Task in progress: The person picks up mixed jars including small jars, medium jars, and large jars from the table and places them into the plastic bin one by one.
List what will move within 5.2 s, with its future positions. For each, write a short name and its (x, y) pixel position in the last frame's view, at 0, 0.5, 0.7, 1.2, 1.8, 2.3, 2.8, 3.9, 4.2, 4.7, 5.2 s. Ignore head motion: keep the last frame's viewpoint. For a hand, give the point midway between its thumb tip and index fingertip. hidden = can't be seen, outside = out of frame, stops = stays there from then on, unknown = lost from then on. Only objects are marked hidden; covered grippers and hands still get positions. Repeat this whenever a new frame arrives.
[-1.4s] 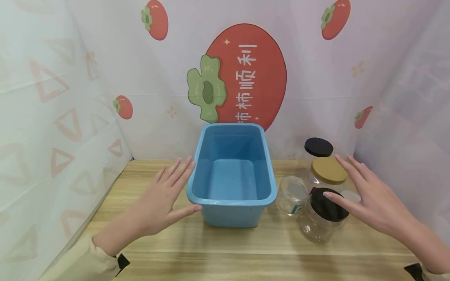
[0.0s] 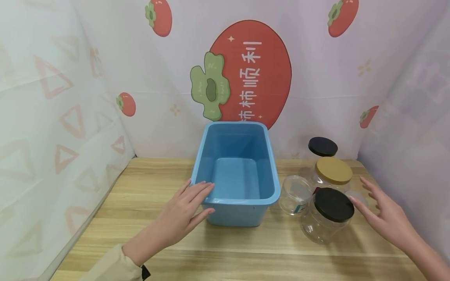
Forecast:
small clear jar with translucent lid: (354, 204) (354, 204) (354, 204) (354, 204) (354, 205) (358, 206) (367, 201) (376, 185) (376, 179) (371, 173) (365, 167)
right hand: (358, 189) (360, 193) (360, 196) (358, 199) (356, 200) (365, 200) (373, 191) (383, 173) (381, 167) (378, 161) (368, 154)

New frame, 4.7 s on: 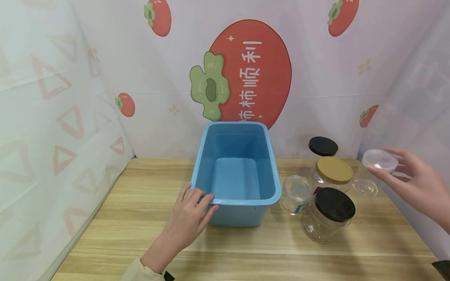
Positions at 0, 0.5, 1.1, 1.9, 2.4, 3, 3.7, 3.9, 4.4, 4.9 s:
small clear jar with translucent lid: (373, 173) (367, 166) (354, 157) (332, 149) (320, 144) (311, 142) (301, 138) (298, 138) (292, 137) (281, 137)
right hand: (379, 160) (369, 154) (354, 145) (331, 136) (318, 131) (307, 129) (296, 126) (294, 125) (286, 124) (274, 124)

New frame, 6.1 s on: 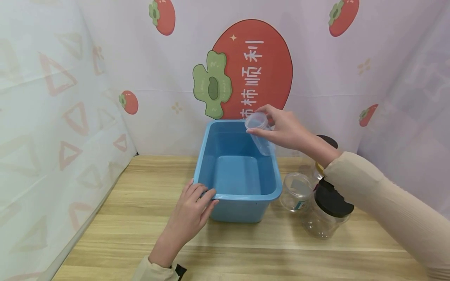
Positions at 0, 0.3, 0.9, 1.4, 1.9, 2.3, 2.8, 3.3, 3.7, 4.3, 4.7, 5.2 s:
small clear jar with translucent lid: (262, 133) (256, 135) (249, 138) (246, 140) (231, 184) hidden hidden hidden hidden hidden hidden hidden
right hand: (254, 123) (248, 124) (239, 126) (235, 129) (244, 129) (256, 129) (275, 129) (286, 135) (296, 142) (309, 157) (315, 167) (321, 177)

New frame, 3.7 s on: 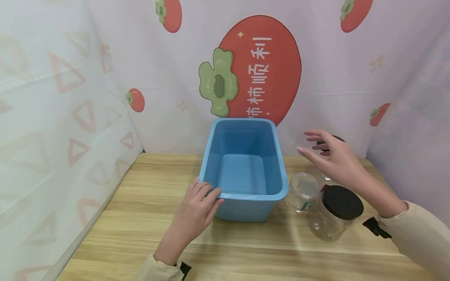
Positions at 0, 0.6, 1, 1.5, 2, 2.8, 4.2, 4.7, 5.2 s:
right hand: (304, 142) (317, 157) (323, 168) (330, 179) (336, 187) (336, 199) (338, 201) (338, 198) (337, 195)

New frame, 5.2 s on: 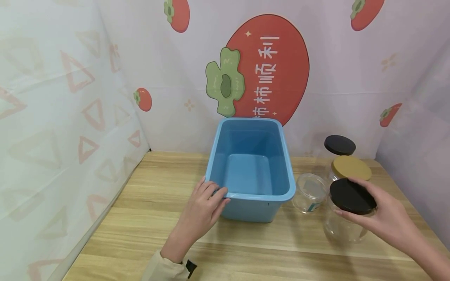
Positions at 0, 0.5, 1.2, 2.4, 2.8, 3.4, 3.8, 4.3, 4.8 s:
large clear jar with black lid: (349, 211) (352, 207) (350, 201) (339, 182) (337, 176) (332, 169) (328, 164) (323, 157) (317, 150)
right hand: (345, 198) (346, 193) (342, 186) (327, 167) (323, 161) (319, 152) (316, 147) (312, 140) (306, 133)

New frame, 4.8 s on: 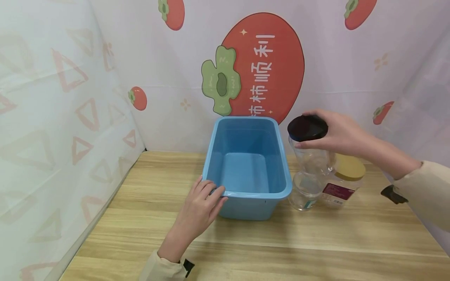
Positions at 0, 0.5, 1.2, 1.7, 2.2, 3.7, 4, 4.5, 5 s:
large clear jar with black lid: (313, 148) (307, 141) (298, 136) (288, 134) (277, 137) (254, 147) (251, 149) (248, 154) (238, 172)
right hand: (302, 131) (295, 125) (283, 120) (272, 120) (262, 123) (239, 134) (237, 136) (234, 140) (238, 135)

